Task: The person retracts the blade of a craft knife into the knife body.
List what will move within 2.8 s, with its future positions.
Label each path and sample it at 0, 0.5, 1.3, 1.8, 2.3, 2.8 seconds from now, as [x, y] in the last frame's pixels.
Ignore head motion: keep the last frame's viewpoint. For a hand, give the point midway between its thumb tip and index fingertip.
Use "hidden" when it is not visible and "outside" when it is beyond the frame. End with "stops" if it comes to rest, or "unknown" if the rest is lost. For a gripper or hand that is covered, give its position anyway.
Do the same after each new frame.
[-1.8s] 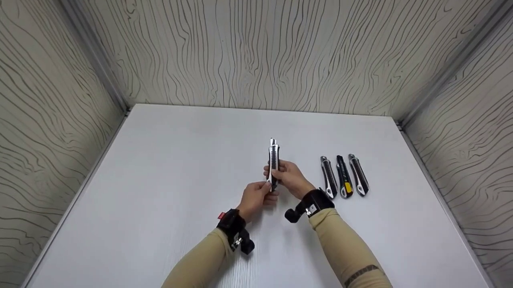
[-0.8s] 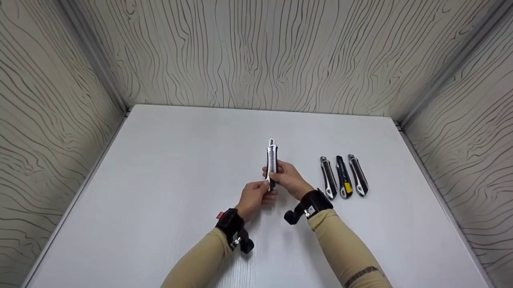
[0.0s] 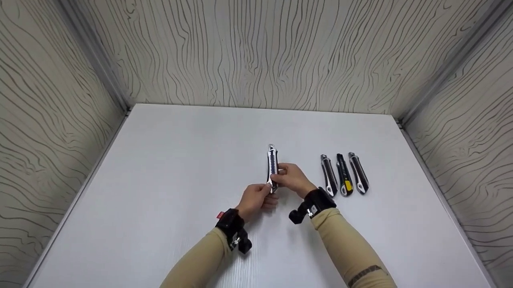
silver and black craft knife: [273, 169] [284, 171] [307, 174] stops
left hand: [280, 195] [292, 200] [313, 206] [304, 201] [297, 200] [289, 197]
right hand: [278, 179] [289, 182] [313, 186] stops

